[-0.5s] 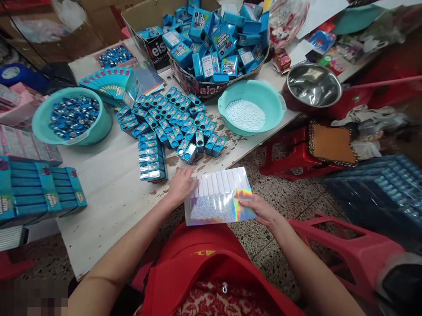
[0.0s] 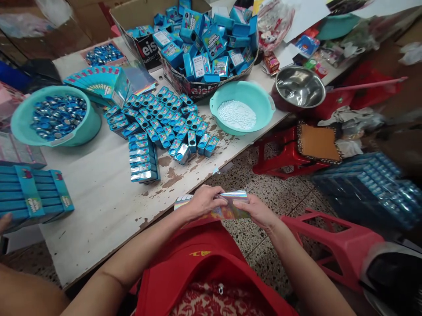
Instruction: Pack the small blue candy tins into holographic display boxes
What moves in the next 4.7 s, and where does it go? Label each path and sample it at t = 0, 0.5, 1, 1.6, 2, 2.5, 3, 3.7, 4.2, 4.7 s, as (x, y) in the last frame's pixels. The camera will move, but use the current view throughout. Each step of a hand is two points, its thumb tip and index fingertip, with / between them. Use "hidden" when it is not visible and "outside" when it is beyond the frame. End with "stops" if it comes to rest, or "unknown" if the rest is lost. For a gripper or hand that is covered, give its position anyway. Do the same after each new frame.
holographic sticker sheet: (212, 207) (200, 205) (204, 203) (182, 208) (156, 216) (158, 204) (152, 207) (150, 204) (151, 210) (151, 210)
small holographic sticker: hidden hidden hidden hidden hidden hidden hidden hidden (146, 175) (128, 159)
left hand: (227, 201)/(225, 197) (205, 192)/(203, 194) (193, 192)/(192, 194) (162, 198)/(159, 203) (128, 211)/(126, 216) (143, 197)/(145, 193) (169, 188)/(170, 193) (167, 186)/(170, 189) (151, 178)/(154, 180) (128, 162)/(135, 163)
right hand: (234, 203)/(226, 198) (236, 188)/(238, 192) (221, 193)/(222, 196) (204, 188)/(205, 191) (179, 194)/(178, 196) (173, 187)/(171, 191) (173, 192)/(170, 185) (174, 192)/(176, 194) (150, 171)/(156, 174) (129, 155)/(138, 159)

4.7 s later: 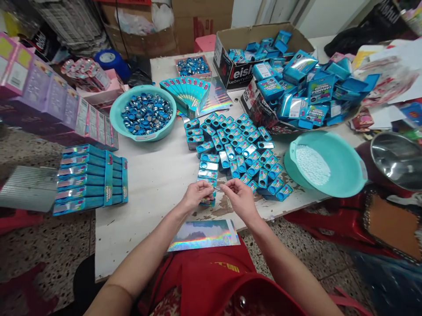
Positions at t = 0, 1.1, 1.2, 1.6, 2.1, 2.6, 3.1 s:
holographic sticker sheet: (203, 234) (203, 234) (203, 234) (203, 236) (199, 235) (204, 236) (198, 224)
small holographic sticker: (215, 185) (208, 165) (207, 166) (209, 173) (209, 173) (209, 173) hidden
small holographic sticker: hidden hidden hidden hidden hidden (233, 219) (206, 157)
left hand: (214, 188)/(212, 187) (201, 163)/(205, 162) (201, 168)/(199, 169) (220, 226)/(219, 219) (218, 216)/(217, 222) (230, 215)/(234, 207) (203, 161)/(204, 155)
right hand: (221, 184)/(224, 189) (208, 172)/(209, 165) (208, 174)/(210, 164) (231, 218)/(226, 211) (226, 231)/(223, 223) (240, 217)/(243, 222) (212, 160)/(212, 162)

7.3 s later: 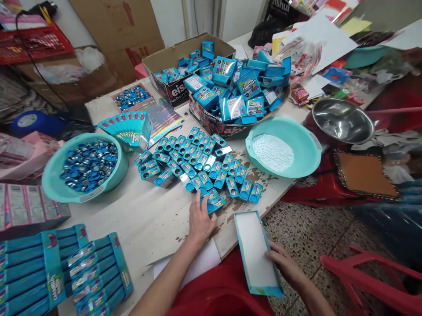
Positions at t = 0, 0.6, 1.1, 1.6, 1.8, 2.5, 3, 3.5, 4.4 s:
teal display box with white interior: (257, 253) (244, 237) (235, 234) (235, 232) (234, 232) (222, 227) (213, 223) stops
bunch of small blue candy tins: (214, 202) (209, 210) (207, 213) (200, 197) (206, 202) (217, 211) (210, 203) stops
bunch of small blue candy tins: (245, 189) (245, 189) (245, 189) (245, 189) (245, 189) (245, 189) (245, 189) (250, 191) (253, 194)
left hand: (213, 211)/(210, 193) (204, 218)/(207, 201) (206, 220)/(204, 207) (209, 208)/(201, 186) (210, 212)/(205, 190) (218, 221)/(216, 193) (217, 191)/(209, 175) (248, 179)/(243, 173) (252, 210)/(264, 184)
right hand: (266, 252)/(257, 243) (250, 238)/(243, 232) (240, 233)/(235, 227) (242, 227)/(239, 217) (244, 231)/(242, 220) (231, 223)/(225, 218) (255, 214)/(254, 199) (253, 203)/(245, 186) unknown

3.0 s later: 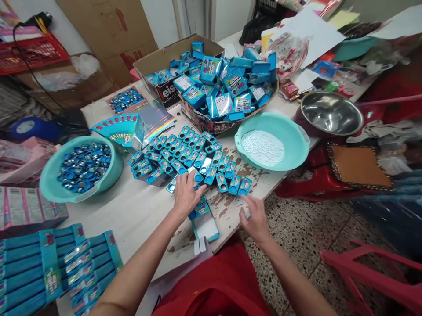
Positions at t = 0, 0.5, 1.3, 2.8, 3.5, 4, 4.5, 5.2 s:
holographic sticker sheet: (179, 262) (179, 262) (179, 262) (184, 273) (186, 276) (188, 269) (177, 276) (176, 276)
teal display box with white interior: (203, 219) (203, 219) (203, 219) (201, 206) (200, 210) stops
bunch of small blue candy tins: (234, 184) (238, 186) (242, 188) (208, 221) (204, 225) stops
left hand: (205, 186)/(197, 171) (236, 174)/(232, 169) (241, 204)/(252, 178) (204, 235)/(210, 204) (189, 271)/(189, 252) (192, 259)/(191, 262) (190, 253)/(191, 260) (191, 255)/(191, 261)
right hand: (242, 207)/(241, 193) (243, 197)/(233, 181) unknown

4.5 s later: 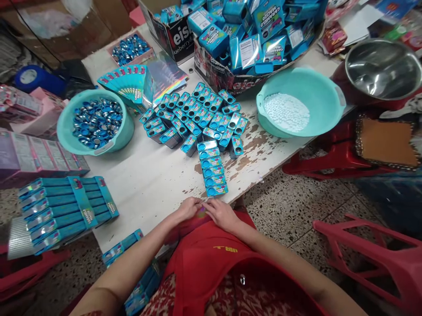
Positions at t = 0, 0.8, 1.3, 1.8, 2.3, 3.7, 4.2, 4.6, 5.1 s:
holographic sticker sheet: (188, 221) (187, 222) (188, 221) (196, 214) (196, 214) (199, 215) (206, 214) stops
teal display box with white interior: (212, 169) (212, 169) (212, 169) (212, 170) (224, 165) (234, 163) stops
bunch of small blue candy tins: (210, 154) (210, 154) (210, 154) (208, 153) (227, 149) (237, 149) stops
bunch of small blue candy tins: (215, 183) (215, 183) (215, 183) (214, 182) (223, 177) (232, 176) stops
small blue candy tin: (237, 146) (237, 146) (237, 146) (235, 144) hidden (241, 123) stops
small holographic sticker: hidden hidden hidden hidden hidden hidden (230, 199) (228, 187) (225, 184)
left hand: (200, 205)/(201, 211) (201, 206)/(201, 211) (201, 205)/(202, 208) (202, 160)/(195, 152) (225, 153)/(216, 143) (210, 199)/(208, 205) (218, 193)/(222, 187) (221, 187)/(222, 189) (218, 181)/(219, 181)
right hand: (206, 211)/(202, 204) (206, 209)/(204, 208) (208, 209)/(206, 209) (223, 150)/(241, 134) unknown

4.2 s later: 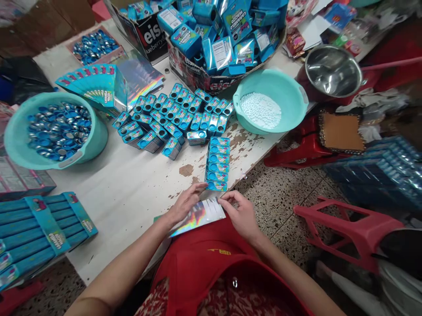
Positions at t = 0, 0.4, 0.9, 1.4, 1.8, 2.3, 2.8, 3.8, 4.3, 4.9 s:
holographic sticker sheet: (193, 218) (193, 217) (193, 217) (193, 217) (190, 220) (185, 222) (187, 212) (193, 216) stops
small holographic sticker: (215, 200) (214, 188) (210, 186) (213, 184) stops
small holographic sticker: hidden hidden hidden hidden hidden hidden (207, 203) (215, 179) (212, 176) (213, 176)
left hand: (205, 196)/(209, 188) (207, 188)/(208, 190) (204, 183)/(205, 182) (207, 186)/(205, 178) (200, 206)/(196, 207) (193, 205)/(194, 210) (202, 199)/(205, 190) (208, 169)/(213, 170) (206, 174)/(207, 173) (204, 183)/(207, 180)
right hand: (221, 199)/(222, 202) (221, 189)/(220, 189) (219, 186)/(218, 186) (220, 184)/(228, 179) (220, 198)/(219, 191) (202, 210)/(197, 205) (210, 201)/(212, 205) (222, 178)/(226, 181) (219, 175)/(221, 178) (222, 173)/(228, 173)

